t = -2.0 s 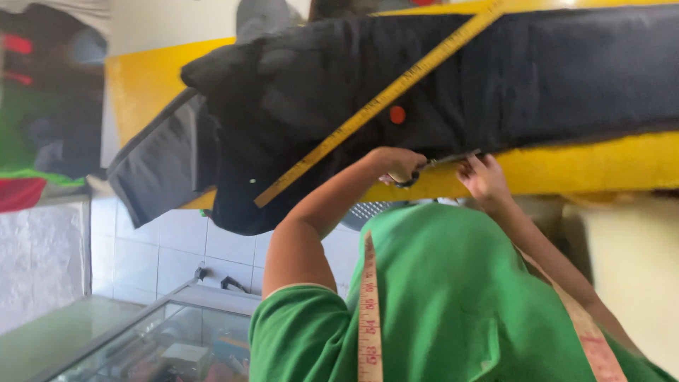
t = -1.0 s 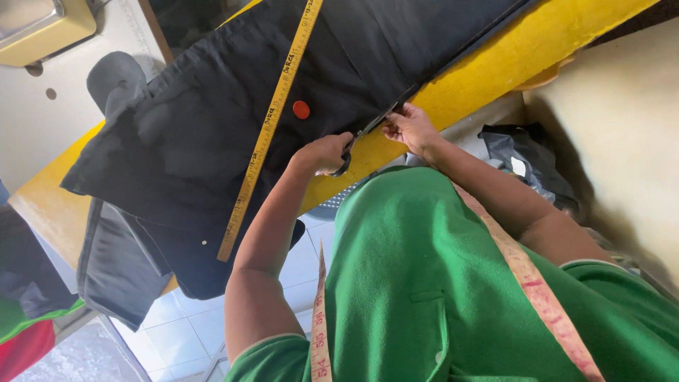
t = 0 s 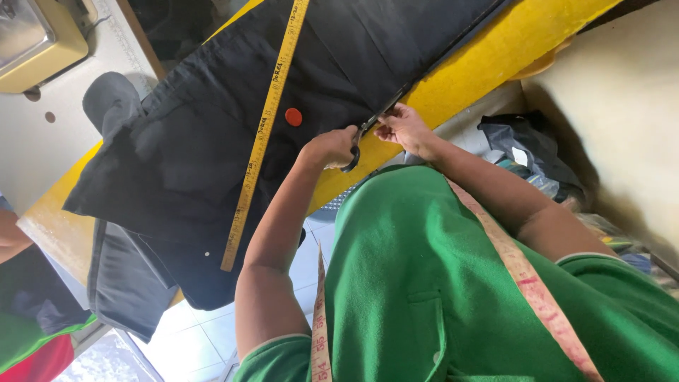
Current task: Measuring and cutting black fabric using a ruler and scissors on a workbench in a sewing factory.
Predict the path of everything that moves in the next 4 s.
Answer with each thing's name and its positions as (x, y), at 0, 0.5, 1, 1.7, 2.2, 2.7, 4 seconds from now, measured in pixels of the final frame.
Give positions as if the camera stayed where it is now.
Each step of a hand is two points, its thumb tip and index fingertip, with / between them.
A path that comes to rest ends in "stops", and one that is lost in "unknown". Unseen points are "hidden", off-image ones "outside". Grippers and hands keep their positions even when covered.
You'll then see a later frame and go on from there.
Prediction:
scissors with pink and black handles: (364, 128) (360, 130) (369, 123) (375, 119) (376, 117) (379, 112) (396, 98)
left hand: (349, 162)/(352, 148) (342, 161)/(348, 149) (351, 156)/(355, 143) (357, 152)/(360, 139) (359, 151)/(363, 137) (362, 145)/(366, 131) (374, 135)/(379, 118)
right hand: (376, 119)/(379, 113) (392, 101)/(396, 95) (394, 98)/(397, 91) (396, 99)/(399, 95) (410, 84)/(412, 82) stops

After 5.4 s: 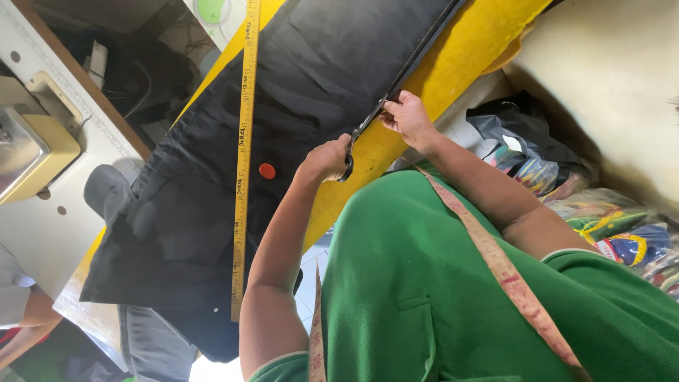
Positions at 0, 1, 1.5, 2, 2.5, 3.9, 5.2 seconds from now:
scissors with pink and black handles: (358, 132) (359, 130) (361, 128) (362, 127) (367, 122) (373, 114) (377, 110)
left hand: (345, 174)/(347, 154) (346, 168)/(347, 152) (350, 167)/(349, 150) (348, 167)/(349, 150) (350, 165)/(353, 146) (361, 154)/(361, 137) (365, 152)/(366, 134)
right hand: (379, 103)/(382, 98) (381, 105)/(384, 98) (379, 105)/(382, 98) (381, 105)/(383, 98) (380, 105)/(384, 98) (395, 87)/(397, 82) (404, 76)/(407, 71)

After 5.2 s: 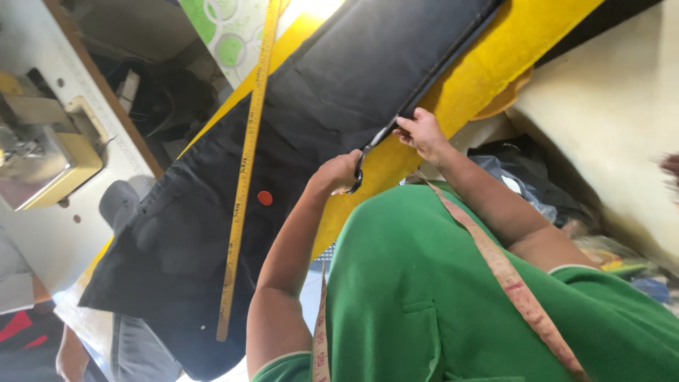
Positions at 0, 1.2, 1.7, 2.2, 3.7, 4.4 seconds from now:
scissors with pink and black handles: (368, 147) (384, 134) (391, 125) (390, 124) (403, 106) (411, 99)
narrow strip of black fabric: hidden (395, 130) (399, 127) (399, 120) (410, 106) (414, 103)
left hand: (354, 185)/(357, 168) (366, 175)/(370, 157) (372, 164)/(376, 149) (372, 165)/(377, 147) (384, 148)/(388, 128) (390, 141)/(396, 121)
right hand: (396, 118)/(400, 114) (396, 120)/(401, 116) (396, 123)/(401, 116) (414, 98)/(418, 95) (429, 75)/(434, 74) (432, 76)/(436, 76)

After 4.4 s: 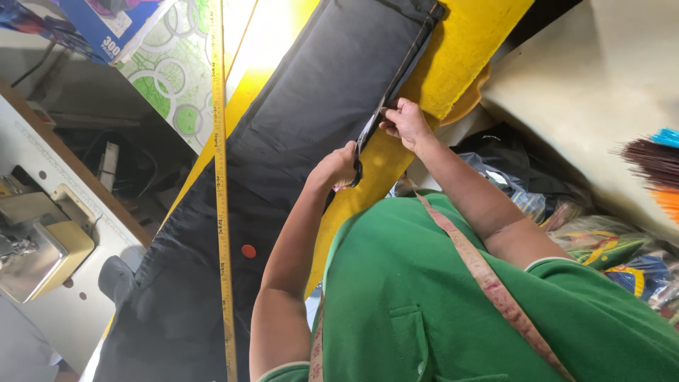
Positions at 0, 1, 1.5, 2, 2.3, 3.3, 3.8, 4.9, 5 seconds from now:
scissors with pink and black handles: (362, 139) (370, 125) (374, 118) (377, 114) (380, 107) (382, 99) (386, 92) (396, 74) (397, 74)
narrow strip of black fabric: (370, 136) (376, 132) (378, 126) (380, 124) (383, 120) stops
left hand: (349, 183)/(353, 161) (357, 165)/(359, 147) (363, 158)/(365, 140) (365, 159)/(368, 138) (366, 148)/(370, 131) (367, 143)/(372, 122) (370, 133)/(375, 114) (384, 111)/(384, 98) (386, 113)/(383, 98)
right hand: (381, 108)/(385, 107) (383, 110)/(387, 108) (393, 88)/(398, 87) (393, 87)/(397, 86) (394, 88)/(398, 86) (407, 61)/(414, 63) stops

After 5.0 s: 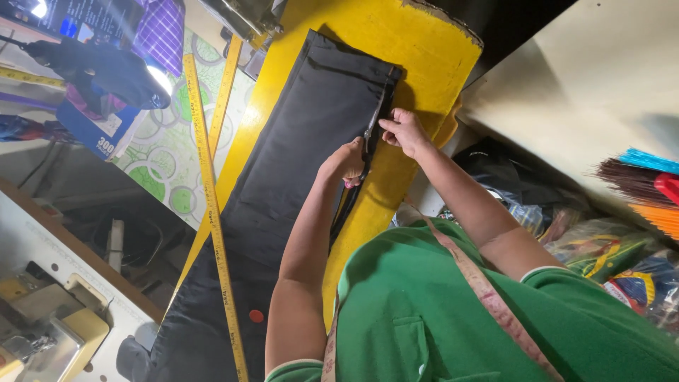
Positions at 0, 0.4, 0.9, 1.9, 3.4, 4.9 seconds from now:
scissors with pink and black handles: (368, 133) (370, 125) (370, 127) (373, 121) (383, 103) (386, 99)
left hand: (364, 170)/(360, 154) (364, 160)/(362, 144) (361, 163)/(363, 143) (365, 160)/(368, 139) (381, 141)/(376, 120) (380, 137)/(380, 114)
right hand: (377, 120)/(384, 120) (378, 120)/(385, 120) (387, 81)/(393, 84) (394, 68)/(403, 71) (398, 75)/(406, 78) (399, 71)/(400, 67)

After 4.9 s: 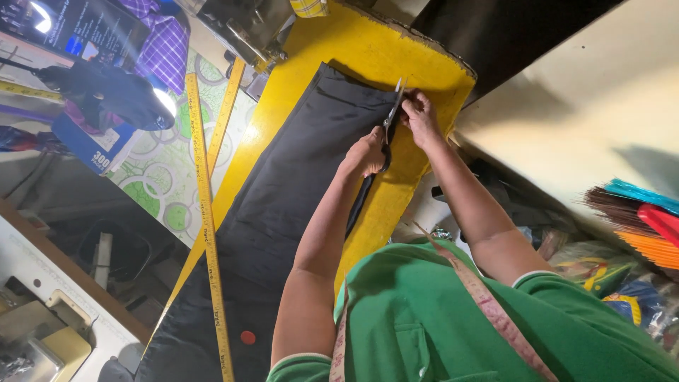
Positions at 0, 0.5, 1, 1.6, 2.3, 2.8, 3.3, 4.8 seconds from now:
scissors with pink and black handles: (387, 123) (390, 120) (391, 118) (387, 117) (345, 211) (343, 212) (341, 223) (341, 223)
narrow strip of black fabric: (370, 179) (372, 178) (372, 176) (371, 181) (389, 203) (389, 237) (319, 302) (364, 307)
left hand: (381, 160)/(381, 137) (383, 158)/(382, 137) (383, 159)/(383, 133) (385, 165)/(386, 135) (342, 248)/(334, 227) (371, 262)/(347, 217) (348, 320)/(321, 288) (346, 321)/(332, 279)
right hand: (399, 97)/(401, 93) (403, 98)/(404, 95) (400, 99)/(401, 97) (403, 99)/(405, 94) (421, 122)/(423, 119) (364, 182)/(357, 177) (304, 259)/(297, 265) (345, 308)/(353, 305)

